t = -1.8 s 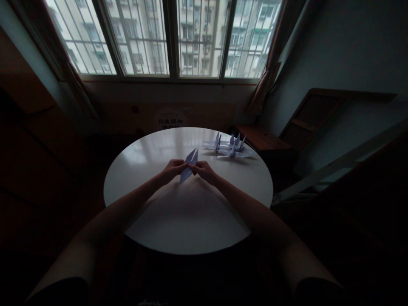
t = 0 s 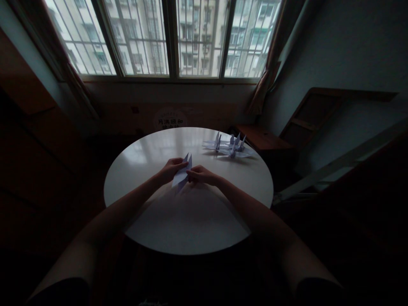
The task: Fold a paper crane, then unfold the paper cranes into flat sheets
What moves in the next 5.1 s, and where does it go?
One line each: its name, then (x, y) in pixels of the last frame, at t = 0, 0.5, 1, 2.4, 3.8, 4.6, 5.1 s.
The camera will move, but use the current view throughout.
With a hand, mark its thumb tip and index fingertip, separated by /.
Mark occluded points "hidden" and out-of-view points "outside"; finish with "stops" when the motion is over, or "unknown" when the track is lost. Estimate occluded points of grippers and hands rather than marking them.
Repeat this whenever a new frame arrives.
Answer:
right hand: (185, 171)/(189, 181) (192, 162)/(190, 162) (189, 169)/(190, 165) (190, 163)/(192, 166) (189, 165)/(192, 164) (189, 164)/(190, 163) (191, 164)/(193, 161)

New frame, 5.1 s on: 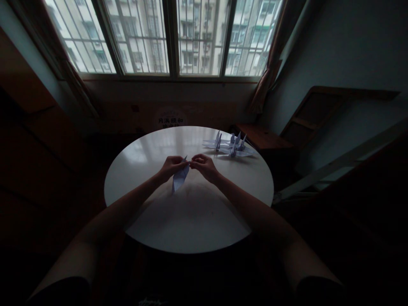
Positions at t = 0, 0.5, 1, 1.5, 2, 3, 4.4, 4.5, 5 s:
pale lavender paper crane: (180, 174) (180, 175) (177, 174) (179, 175) (182, 172) (189, 166) (193, 161) stops
left hand: (190, 163)/(187, 165) (191, 164)/(188, 167) (188, 161)/(183, 166) (190, 163)/(186, 167) (189, 160)/(188, 160) (190, 172)/(192, 170) (190, 165)/(192, 170) stops
right hand: (191, 163)/(193, 160) (190, 166)/(192, 161) (193, 159)/(194, 158) (188, 165)/(191, 167) (192, 160)/(194, 164) (194, 156)/(193, 161) (198, 153)/(198, 157) stops

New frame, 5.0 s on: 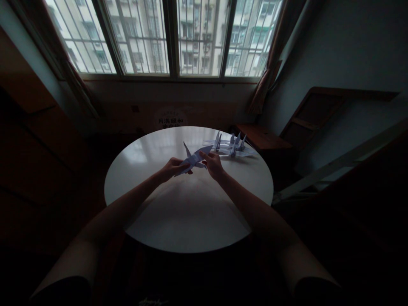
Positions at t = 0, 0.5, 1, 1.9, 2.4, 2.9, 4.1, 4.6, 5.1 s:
pale lavender paper crane: (193, 161) (192, 160) (194, 159) (210, 161) (207, 162) (207, 159) (221, 154) stops
left hand: (190, 165)/(191, 170) (190, 166)/(189, 171) (190, 164)/(192, 168) (189, 164)/(188, 170) (189, 165)/(188, 170) (189, 165)/(188, 170) (183, 170)/(177, 158) (184, 170)/(179, 159) unknown
right hand: (199, 152)/(199, 155) (199, 152)/(200, 156) (200, 151)/(201, 155) (219, 146)/(220, 147) (209, 159)/(208, 158) (205, 164)/(205, 161) (193, 169)/(195, 159) stops

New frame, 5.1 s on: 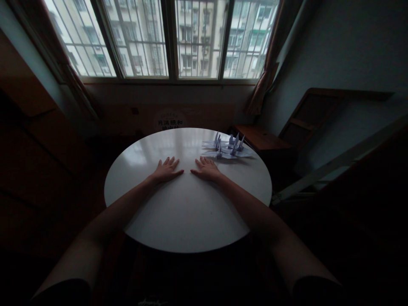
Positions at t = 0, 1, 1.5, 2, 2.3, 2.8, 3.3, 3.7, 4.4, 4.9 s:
pale lavender paper crane: (219, 155) (219, 153) (217, 153) (187, 161) (185, 160) (191, 158) (190, 160) (190, 160) (185, 157) (185, 160)
right hand: (189, 170)/(196, 160) (207, 160)/(208, 159) (215, 153)/(215, 150) (196, 158)/(193, 158) (193, 161)/(191, 161) (193, 158)/(192, 158) (192, 158)/(198, 155) (188, 167)/(196, 158) (189, 165)/(190, 163) (191, 164)/(192, 152)

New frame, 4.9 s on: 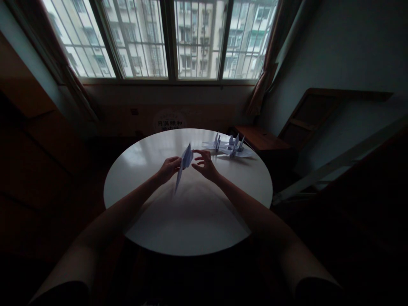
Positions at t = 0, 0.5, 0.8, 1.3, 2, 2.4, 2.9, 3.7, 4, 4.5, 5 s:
pale lavender paper crane: (185, 162) (186, 160) (181, 159) (186, 164) (189, 164) (188, 165) (188, 166) (190, 165) (191, 164) (194, 159) (192, 159)
left hand: (184, 159)/(184, 162) (180, 156)/(179, 158) (176, 154)/(173, 156) (184, 159)/(181, 160) (187, 162)/(187, 162) (186, 162)/(186, 163) (187, 162)/(178, 158) (184, 160)/(184, 160) (185, 162)/(180, 163) stops
right hand: (191, 165)/(192, 153) (193, 165)/(193, 167) (190, 170)/(191, 173) (189, 164)/(190, 163) (191, 162)/(191, 166) (189, 165)/(191, 154) (194, 163)/(189, 159) (196, 163)/(194, 163) (199, 159)/(198, 160) (206, 152)/(206, 153) (199, 154)/(196, 156)

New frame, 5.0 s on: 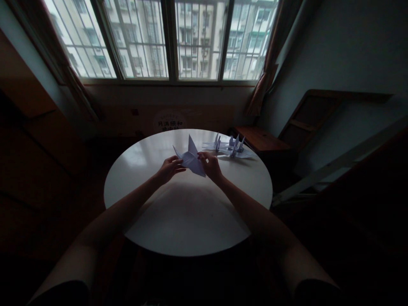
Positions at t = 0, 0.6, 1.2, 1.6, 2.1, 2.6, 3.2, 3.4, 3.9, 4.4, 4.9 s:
pale lavender paper crane: (192, 160) (192, 162) (192, 164) (191, 161) (182, 158) (182, 152) (185, 152) (185, 152) (186, 152) (186, 157) (189, 159)
left hand: (184, 161)/(179, 163) (188, 163)/(181, 165) (188, 164)/(182, 166) (186, 161)/(183, 163) (177, 153)/(183, 153) (175, 151)/(175, 150) (179, 154)/(178, 153) (177, 152)/(176, 152) (184, 168)/(181, 166) (186, 171)/(187, 169) (185, 173)/(187, 171)
right hand: (199, 155)/(196, 156) (193, 160)/(195, 155) (194, 158)/(198, 159) (196, 156)/(197, 158) (190, 166)/(185, 162) (194, 161)/(192, 152) (196, 158)/(195, 148) (197, 157)/(196, 148) (212, 145)/(209, 146) (192, 165)/(184, 158) (196, 158)/(199, 149)

